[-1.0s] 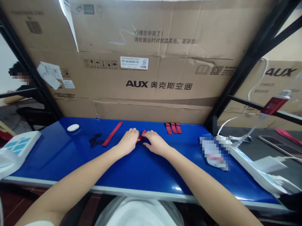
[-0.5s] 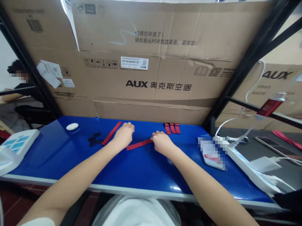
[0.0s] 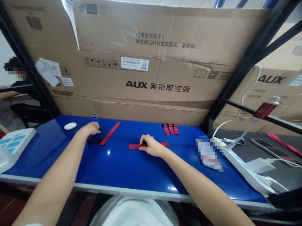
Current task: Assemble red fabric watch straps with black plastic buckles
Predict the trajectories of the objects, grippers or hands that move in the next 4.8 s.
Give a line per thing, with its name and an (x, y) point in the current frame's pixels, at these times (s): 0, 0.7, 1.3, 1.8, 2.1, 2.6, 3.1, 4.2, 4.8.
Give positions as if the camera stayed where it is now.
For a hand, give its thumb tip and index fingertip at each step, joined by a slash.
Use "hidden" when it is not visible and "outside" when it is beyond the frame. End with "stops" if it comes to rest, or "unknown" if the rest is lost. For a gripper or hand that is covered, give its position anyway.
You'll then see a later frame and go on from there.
red fabric strap: (148, 146) (149, 138) (148, 137) (141, 137) (149, 136) (151, 135) (151, 138) (150, 139) (150, 143)
black plastic keeper loop: (97, 133) (140, 136) (142, 136) (143, 138) hidden hidden hidden hidden hidden
black plastic buckle: (91, 139) (91, 139) (91, 139) (91, 139) (95, 138) (100, 136) (118, 126) (142, 130) (144, 134)
left hand: (104, 130)/(99, 129) (139, 135)/(141, 131) (142, 135)/(144, 129) (146, 140)/(145, 132) (129, 136)/(129, 134) (103, 140)/(103, 136) (121, 127)/(119, 128) (139, 131)/(141, 131) (143, 135)/(145, 138)
right hand: (140, 148)/(140, 144) (148, 137)/(149, 140) (148, 136)/(150, 139) (144, 137)/(144, 134) (146, 134)/(148, 136) (148, 133)/(150, 134) (145, 136)/(147, 137) (148, 136)/(150, 136) (147, 132)/(146, 131)

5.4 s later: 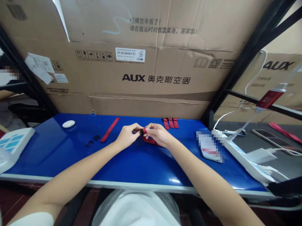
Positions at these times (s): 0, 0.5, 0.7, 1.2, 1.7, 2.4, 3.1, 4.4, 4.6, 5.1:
red fabric strap: (148, 139) (148, 145) (149, 146) (141, 140) (137, 142) (127, 138) (133, 131) (142, 133) (140, 129) (140, 131)
black plastic keeper loop: hidden (153, 150) (154, 152) (143, 149) (138, 152) (130, 148) (138, 135) hidden hidden hidden
black plastic buckle: (142, 132) (144, 127) (143, 126) (143, 127) (145, 129) (129, 121) (128, 122) hidden hidden hidden
left hand: (142, 131)/(144, 129) (144, 130)/(145, 127) (144, 129)/(143, 127) (142, 128)/(142, 124) (146, 135)/(145, 126) (134, 122)/(131, 118) (133, 122)/(129, 119) (145, 135)/(142, 131) (144, 134)/(140, 125) (145, 137)/(143, 128)
right hand: (146, 130)/(149, 131) (146, 125)/(148, 126) (145, 124)/(147, 125) (150, 121)/(151, 123) (144, 128)/(147, 129) (133, 152)/(142, 145) (138, 138)/(139, 138) (144, 128)/(147, 129) (145, 129)/(144, 128) (144, 131)/(146, 128)

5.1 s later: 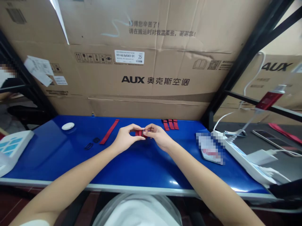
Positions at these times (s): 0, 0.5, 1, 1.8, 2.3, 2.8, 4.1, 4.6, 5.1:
red fabric strap: (140, 133) (143, 131) (143, 131) (145, 132) (143, 136) (140, 131) (140, 131) (140, 131) (150, 130)
red fabric strap: (109, 131) (109, 131) (109, 131) (109, 131) (109, 131) (109, 131) (109, 131) (109, 131) (129, 131)
black plastic buckle: hidden hidden hidden hidden (149, 135) (140, 127) (139, 126) (139, 126) (147, 125)
left hand: (145, 139)/(143, 130) (142, 133)/(141, 127) (141, 133)/(141, 127) (141, 134)/(141, 129) (139, 138)/(139, 135) (140, 138)/(144, 138) (138, 138)/(135, 129) (134, 136)/(124, 128) (136, 142)/(135, 135)
right hand: (144, 133)/(145, 130) (141, 136)/(140, 126) (142, 136)/(141, 126) (142, 135)/(141, 127) (148, 139)/(144, 134) (145, 136)/(145, 130) (141, 138)/(145, 127) (141, 139)/(142, 129) unknown

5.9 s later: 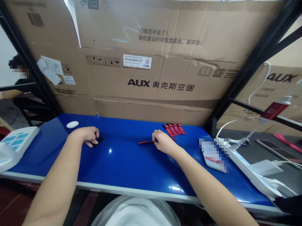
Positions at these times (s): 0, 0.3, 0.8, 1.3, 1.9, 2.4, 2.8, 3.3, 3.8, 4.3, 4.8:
red fabric strap: (153, 141) (151, 145) (148, 145) (157, 139) (150, 134) (144, 131) (153, 133) (150, 139) (152, 145) (149, 141) (147, 141)
black plastic keeper loop: (94, 144) (106, 140) (121, 134) (135, 129) (143, 131) (146, 131) hidden hidden hidden hidden (148, 144)
black plastic buckle: (100, 139) (110, 137) (122, 134) hidden hidden hidden (123, 131) (138, 129) (144, 129) (145, 132) (145, 134)
left hand: (98, 145)/(98, 138) (108, 142)/(107, 136) (124, 141)/(119, 138) (137, 133)/(136, 130) (143, 129)/(143, 126) (145, 134)/(144, 130) (125, 133)/(125, 131) (140, 131)/(138, 129) (143, 131)/(143, 132) (141, 133)/(144, 134) (143, 134)/(147, 134)
right hand: (158, 141)/(154, 142) (151, 149)/(149, 147) (144, 146)/(145, 146) (147, 135)/(148, 134) (148, 133)/(149, 136) (145, 132)/(144, 131) (149, 128)/(151, 130) (145, 135)/(146, 136) (147, 131)/(148, 132) (149, 128)/(149, 128) (148, 136)/(150, 135)

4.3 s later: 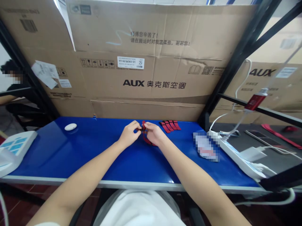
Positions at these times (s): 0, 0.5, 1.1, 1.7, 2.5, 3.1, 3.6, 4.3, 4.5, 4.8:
red fabric strap: (146, 137) (144, 138) (146, 137) (142, 130) (140, 131) (140, 132) (141, 132) (143, 131) (141, 132) (140, 130)
black plastic keeper loop: hidden (145, 140) (148, 142) (150, 133) (146, 129) hidden hidden hidden hidden hidden
black plastic buckle: (142, 129) (142, 131) (141, 127) (135, 125) (135, 126) (142, 128) (142, 128) (142, 128) hidden hidden
left hand: (139, 130)/(141, 131) (140, 131)/(145, 132) (141, 126)/(143, 123) (134, 125)/(135, 123) (136, 122)/(132, 124) (143, 126)/(142, 126) (142, 125)/(142, 127) (142, 128)/(143, 125) (143, 130)/(143, 128) (145, 134)/(144, 127)
right hand: (145, 125)/(146, 125) (145, 132)/(147, 132) (142, 126)/(147, 126) (146, 140)/(149, 138) (146, 126)/(147, 127) (143, 127)/(145, 125) (142, 127)/(145, 127) (142, 129)/(145, 129) (142, 130)/(144, 130) (143, 128)/(145, 128)

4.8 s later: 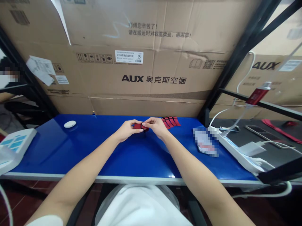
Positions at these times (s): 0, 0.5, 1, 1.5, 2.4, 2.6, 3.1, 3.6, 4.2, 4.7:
black plastic buckle: hidden hidden hidden hidden hidden (149, 128) (138, 123) stops
left hand: (144, 130)/(144, 124) (144, 135)/(144, 128) (145, 137)/(140, 129) (144, 128)/(142, 123) (139, 126)/(137, 124) (136, 130)/(137, 129) (142, 133)/(143, 132) (137, 133)/(134, 125) stops
right hand: (142, 124)/(144, 124) (144, 131)/(145, 126) (143, 131)/(143, 126) (144, 127)/(142, 122) (141, 130)/(140, 125) (143, 134)/(141, 129) (145, 130)/(143, 125) (142, 134)/(145, 125) unknown

